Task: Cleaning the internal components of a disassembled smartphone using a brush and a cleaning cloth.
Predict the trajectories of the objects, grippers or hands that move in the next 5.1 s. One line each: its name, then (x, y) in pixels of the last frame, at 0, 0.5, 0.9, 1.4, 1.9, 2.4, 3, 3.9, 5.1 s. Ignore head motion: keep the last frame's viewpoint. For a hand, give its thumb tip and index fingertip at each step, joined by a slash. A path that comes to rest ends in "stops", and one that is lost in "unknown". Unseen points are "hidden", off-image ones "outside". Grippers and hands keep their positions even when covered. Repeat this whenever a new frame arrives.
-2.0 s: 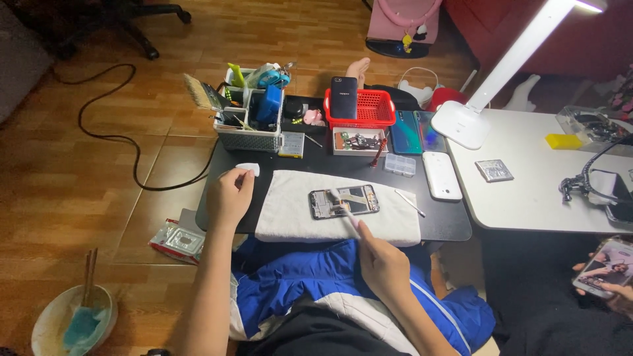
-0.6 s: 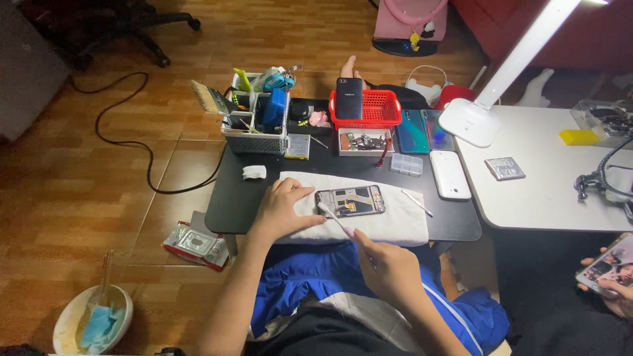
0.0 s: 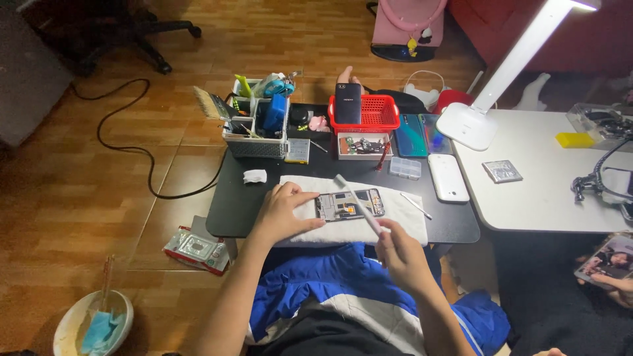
white toothbrush: (364, 211) (438, 150) (472, 130) (492, 132) (517, 114) (513, 115) (507, 114) (506, 123) (420, 192)
right hand: (382, 234)/(372, 227) (425, 184)/(437, 147) (473, 137)/(465, 123) (524, 95)/(481, 130) (556, 72)/(512, 118) (538, 83)/(506, 122) (528, 83)/(500, 114) (513, 98)/(498, 136) (413, 181)/(406, 199)

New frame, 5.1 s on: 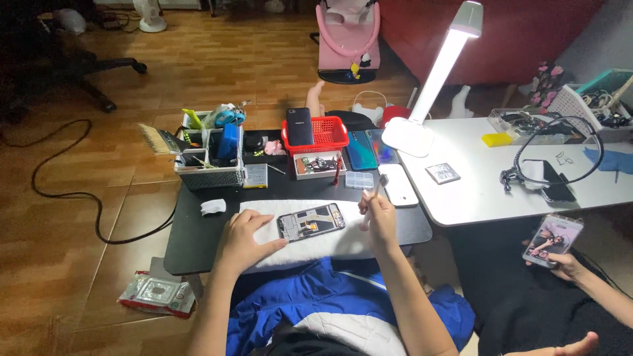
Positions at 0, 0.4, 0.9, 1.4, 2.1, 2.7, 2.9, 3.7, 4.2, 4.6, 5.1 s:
white toothbrush: (372, 200) (369, 202) (358, 226) (355, 234) (362, 246) (362, 240) (336, 243) (319, 237) (346, 235) (349, 240) (323, 253)
right hand: (364, 190)/(360, 207) (371, 210)/(362, 205) (370, 238)/(362, 223) (362, 248)/(356, 230) (375, 260)/(366, 243) (370, 252)/(360, 235) (346, 259)/(337, 240) (332, 252)/(323, 236) (352, 251)/(346, 231) (356, 254)/(349, 236) (336, 271)/(326, 250)

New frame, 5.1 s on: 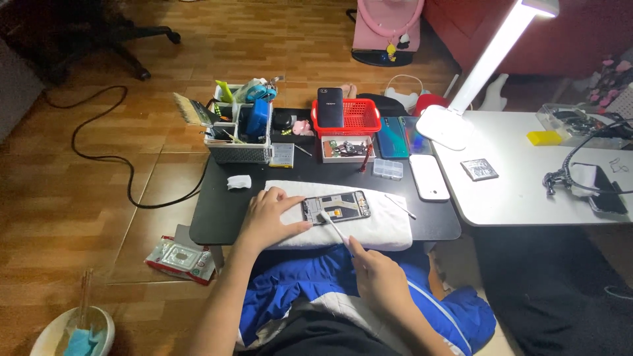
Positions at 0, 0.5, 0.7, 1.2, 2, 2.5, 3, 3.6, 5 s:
white toothbrush: (345, 240) (342, 237) (345, 239) (354, 241) (357, 232) (356, 225) (339, 224) (381, 217) (387, 235)
right hand: (357, 260)/(349, 238) (353, 255)/(344, 234) (356, 258)/(349, 238) (369, 260)/(359, 241) (368, 255)/(360, 233) (367, 247)/(361, 225) (351, 243)/(341, 224) (389, 240)/(383, 216) (398, 249)/(390, 234)

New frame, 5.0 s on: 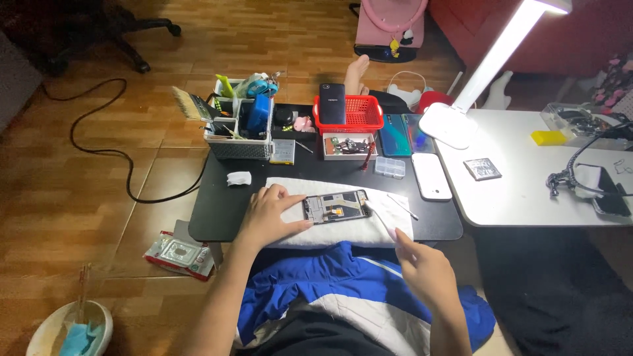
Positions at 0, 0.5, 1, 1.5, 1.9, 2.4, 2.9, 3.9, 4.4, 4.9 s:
white toothbrush: (390, 233) (383, 222) (380, 218) (388, 230) (386, 226) (381, 217) (383, 220) (337, 237) stops
right hand: (400, 248)/(392, 232) (393, 241)/(390, 219) (391, 236)/(384, 215) (400, 245)/(392, 230) (396, 244)/(390, 225) (393, 237)/(386, 218) (393, 238)/(388, 218) (352, 252)/(339, 237) (352, 254)/(339, 239) (355, 254)/(344, 235)

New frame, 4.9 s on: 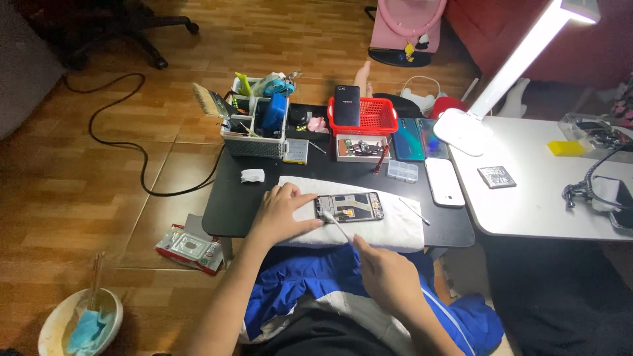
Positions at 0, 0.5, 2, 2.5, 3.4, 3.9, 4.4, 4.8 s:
white toothbrush: (349, 240) (354, 235) (447, 205) (476, 184) (494, 123) (494, 120) stops
right hand: (366, 257)/(355, 237) (368, 254)/(357, 234) (490, 188)/(447, 199) (529, 146)/(480, 170) (545, 74)/(519, 82) (535, 73)/(520, 83) (533, 77)/(518, 85) (530, 83)/(504, 94)

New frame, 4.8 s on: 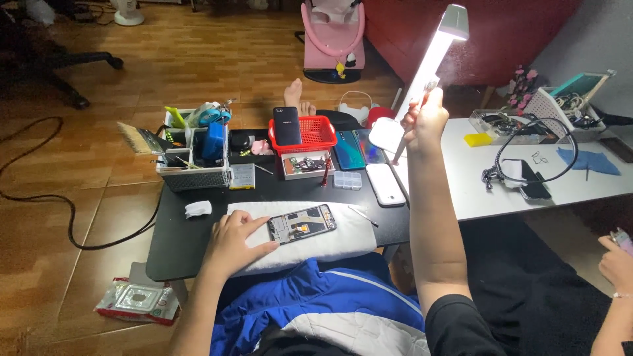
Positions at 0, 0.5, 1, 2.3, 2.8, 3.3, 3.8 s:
white toothbrush: (413, 124) (407, 129) (402, 154) (346, 194) (351, 193) stops
left hand: (276, 245)/(267, 221) (276, 245)/(266, 222) (275, 245)/(265, 222) (286, 249)/(269, 220) (288, 246)/(275, 217) (294, 241)/(280, 212) (294, 245)/(277, 216)
right hand: (430, 89)/(413, 101) (424, 96)/(401, 106) (415, 126)/(395, 135) (344, 203)/(340, 209) (348, 205)/(344, 211) stops

